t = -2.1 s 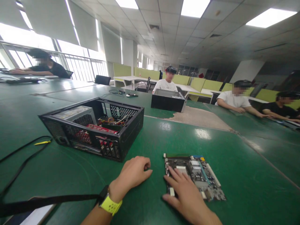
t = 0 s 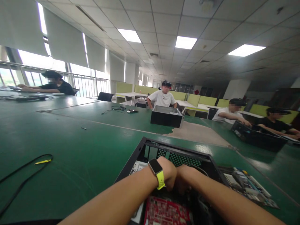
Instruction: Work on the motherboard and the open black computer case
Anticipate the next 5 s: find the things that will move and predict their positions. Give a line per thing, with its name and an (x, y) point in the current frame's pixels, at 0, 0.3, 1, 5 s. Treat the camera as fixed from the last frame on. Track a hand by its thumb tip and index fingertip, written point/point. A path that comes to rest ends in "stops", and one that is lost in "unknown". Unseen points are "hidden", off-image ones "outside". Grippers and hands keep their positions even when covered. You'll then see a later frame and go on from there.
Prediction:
black motherboard: (246, 186) (246, 186) (246, 186) (238, 182)
left hand: (168, 193)/(169, 185) (166, 201)/(166, 199) (172, 196)/(170, 189) unknown
right hand: (172, 193)/(173, 193) (183, 200)/(179, 195) (186, 197)/(184, 190) (223, 182)/(225, 176)

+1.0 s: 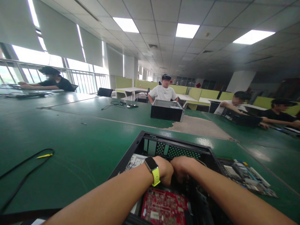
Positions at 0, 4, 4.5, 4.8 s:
black motherboard: (245, 177) (237, 172) (207, 194) (194, 197)
right hand: (184, 187)/(182, 180) (222, 173)/(224, 167) (186, 200)/(188, 194) unknown

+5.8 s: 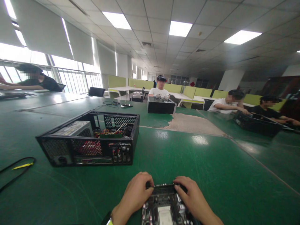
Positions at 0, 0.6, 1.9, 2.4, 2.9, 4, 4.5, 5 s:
black motherboard: (169, 207) (169, 208) (170, 207) (182, 201) (192, 197) (236, 171) (248, 174) (248, 174)
open black computer case: (93, 138) (93, 138) (93, 138) (93, 138) (93, 138) (103, 145) (184, 184) (184, 189)
left hand: (149, 189)/(153, 189) (148, 192)/(152, 190) (148, 194)/(151, 189) (150, 175)/(144, 183) (148, 173)/(144, 181) (150, 151)/(142, 154) (209, 215)/(200, 195) (175, 199)/(178, 192)

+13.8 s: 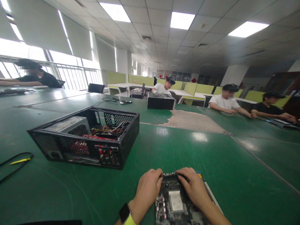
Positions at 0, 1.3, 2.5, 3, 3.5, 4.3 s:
black motherboard: (182, 200) hidden (242, 164) stops
open black computer case: (89, 137) (89, 137) (124, 165) (167, 182) stops
left hand: (160, 179)/(163, 180) (150, 166)/(147, 173) (189, 192)/(182, 189) (169, 183)/(167, 175) (160, 183)/(162, 176) (165, 184)/(165, 174)

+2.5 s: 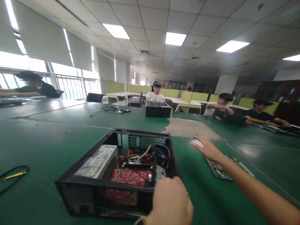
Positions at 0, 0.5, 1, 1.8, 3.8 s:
open black computer case: (124, 174) (166, 190) stops
green RAM stick: hidden hidden hidden (177, 185) (109, 145)
left hand: (186, 198)/(180, 196) (168, 191)/(166, 183) (159, 191)/(161, 185) (164, 192)/(164, 182) unknown
right hand: (192, 143)/(192, 139) (182, 189)/(178, 184) (180, 186)/(178, 180) (208, 200)/(198, 189) (221, 171)/(222, 166)

